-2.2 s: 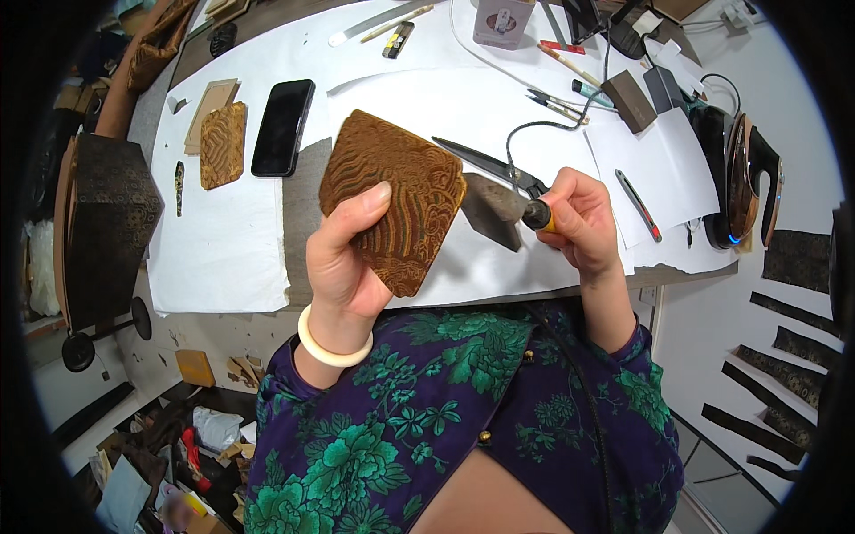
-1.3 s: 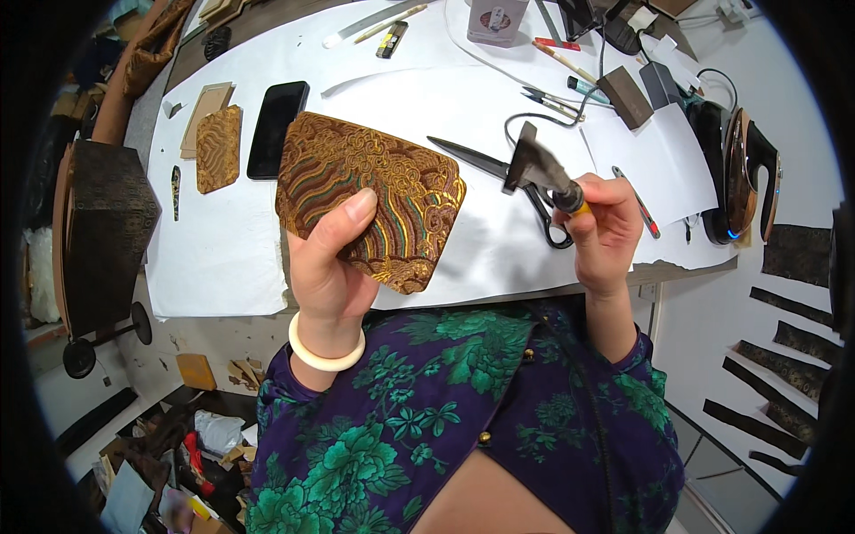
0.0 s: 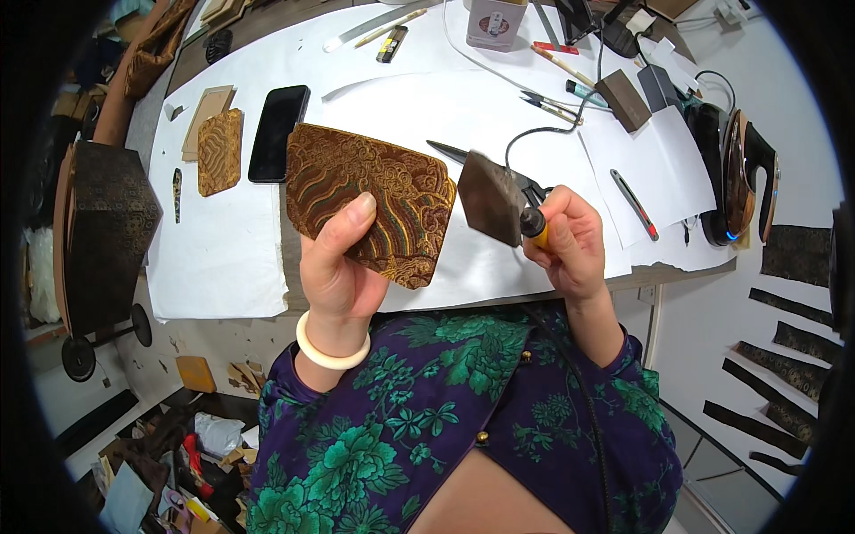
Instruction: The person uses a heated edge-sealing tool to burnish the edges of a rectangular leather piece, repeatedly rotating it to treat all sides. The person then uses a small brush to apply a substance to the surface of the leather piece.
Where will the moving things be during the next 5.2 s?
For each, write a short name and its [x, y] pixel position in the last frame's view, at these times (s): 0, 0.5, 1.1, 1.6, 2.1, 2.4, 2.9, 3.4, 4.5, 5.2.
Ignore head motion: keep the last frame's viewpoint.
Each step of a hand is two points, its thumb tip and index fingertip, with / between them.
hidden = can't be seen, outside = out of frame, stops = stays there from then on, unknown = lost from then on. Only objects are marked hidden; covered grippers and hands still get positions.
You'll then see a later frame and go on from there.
gold wave-patterned brown panel: [373, 200] [385, 203] [378, 204] [350, 192] [351, 177] [371, 178] [356, 182] [424, 145] [638, 265] [634, 266]
yellow-handled heated sealing iron: [524, 218] [512, 229] [511, 233] [543, 193] [552, 176] [605, 30] outside outside stops
teal and black lighter: [583, 91] [583, 91] [583, 91] [583, 91] [583, 91] [583, 91] [583, 91] [569, 79] [653, 320] [656, 319]
left hand: [344, 208]/[358, 152] [361, 200]/[384, 161] [349, 211]/[366, 156] [345, 200]/[328, 153] [372, 182]/[349, 157] [375, 179]/[355, 145] [348, 179]/[343, 151] [406, 151]/[408, 127] [637, 264]/[640, 251] [631, 266]/[636, 251]
right hand: [560, 220]/[536, 223] [539, 230]/[527, 236] [537, 235]/[529, 243] [568, 203]/[558, 210] [575, 193]/[568, 194] [595, 43]/[599, 39] outside [573, 86]/[577, 80] [669, 304]/[631, 326] [678, 305]/[639, 315]

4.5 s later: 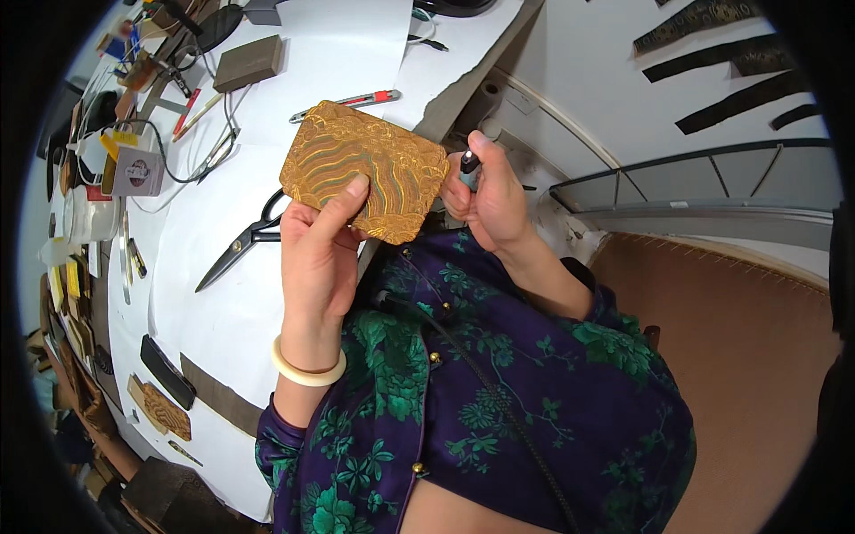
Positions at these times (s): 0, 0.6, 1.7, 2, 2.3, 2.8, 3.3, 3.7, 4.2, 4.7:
gold wave-patterned brown panel: [363, 171] [372, 167] [350, 163] [351, 162] [349, 167] [384, 175] [340, 164] [338, 169] [314, 171] [319, 191]
teal and black lighter: [470, 170] [459, 174] [445, 178] [434, 185] [436, 176] [451, 135] [427, 191] [425, 200] [413, 206] [407, 224]
left hand: [352, 179]/[354, 157] [351, 187]/[355, 159] [293, 195]/[294, 167] [295, 196]/[295, 164] [305, 208]/[296, 177] [344, 217]/[330, 185] [326, 206]/[315, 176] [335, 209]/[310, 168] [300, 196]/[294, 171] [328, 205]/[316, 177]
right hand: [475, 130]/[465, 197] [471, 126]/[456, 182] [452, 131]/[432, 205] [440, 142]/[425, 211] [445, 124]/[423, 194] [441, 149]/[420, 178] [428, 148]/[411, 208] [427, 155]/[407, 214] [421, 160]/[404, 233] [407, 181]/[384, 230]

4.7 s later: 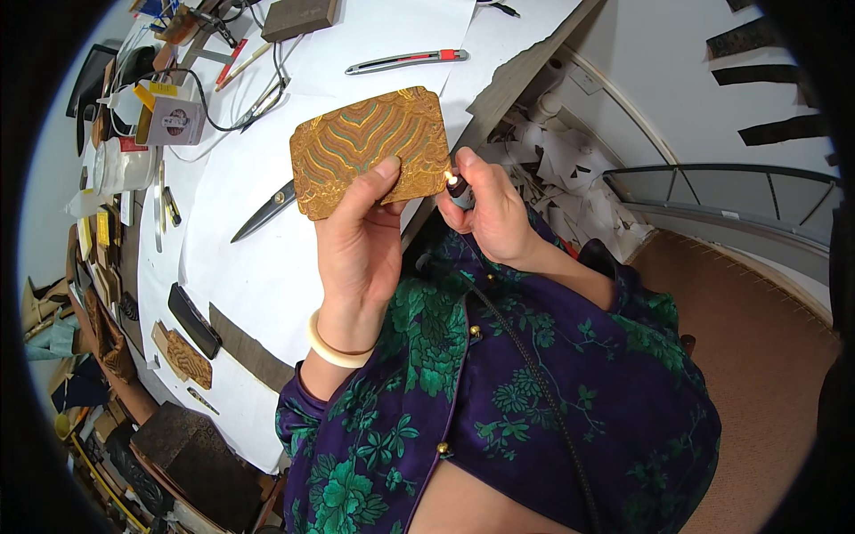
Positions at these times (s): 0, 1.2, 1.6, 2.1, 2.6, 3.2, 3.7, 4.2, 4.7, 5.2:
gold wave-patterned brown panel: [370, 150] [191, 365] [148, 301] [130, 334] [130, 334] [157, 263] [166, 315] [226, 311] [229, 382] [162, 345]
teal and black lighter: [461, 192] [348, 91] [348, 91] [348, 91] [348, 91] [348, 91] [348, 91] [348, 91] [348, 91] hidden
left hand: [378, 165]/[365, 134] [198, 354]/[198, 363] [150, 315]/[154, 320] [222, 358]/[217, 355] [207, 374]/[201, 370] [180, 247]/[169, 279] [195, 307]/[199, 291] [253, 417]/[256, 406] [301, 505]/[302, 499] [295, 523]/[294, 517]

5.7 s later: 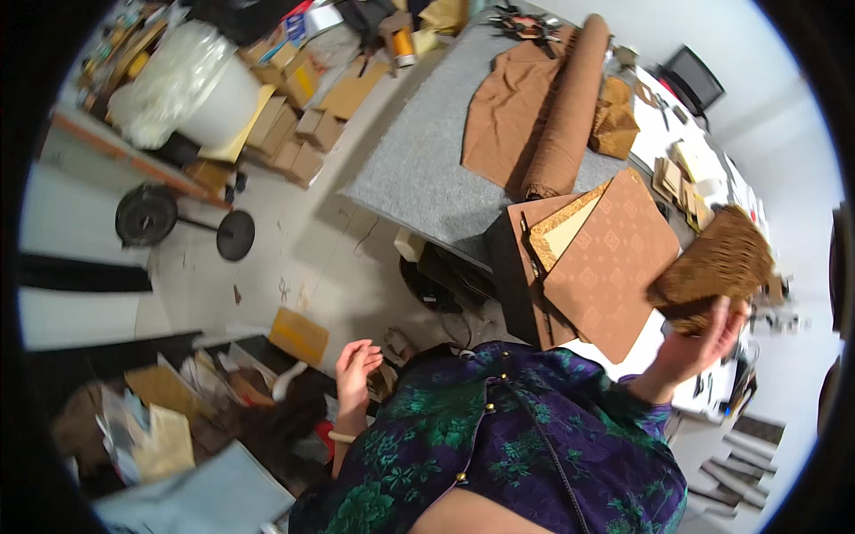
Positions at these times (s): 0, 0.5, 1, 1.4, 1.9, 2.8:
gold wave-patterned brown panel: [712, 270] [433, 170] [469, 152] stops
wooden press boards with spring clamps: [524, 25] [524, 25] [524, 25] [524, 25] [524, 25] [517, 54]
left hand: [363, 344]/[369, 340] [267, 238]/[276, 237] [231, 147]/[235, 150] [313, 41]/[316, 45] outside/[403, 2] outside
right hand: [722, 304]/[734, 290] [447, 173]/[453, 173] [472, 120]/[497, 118] [444, 91]/[434, 103] [500, 43]/[495, 49] [496, 70]/[493, 72]

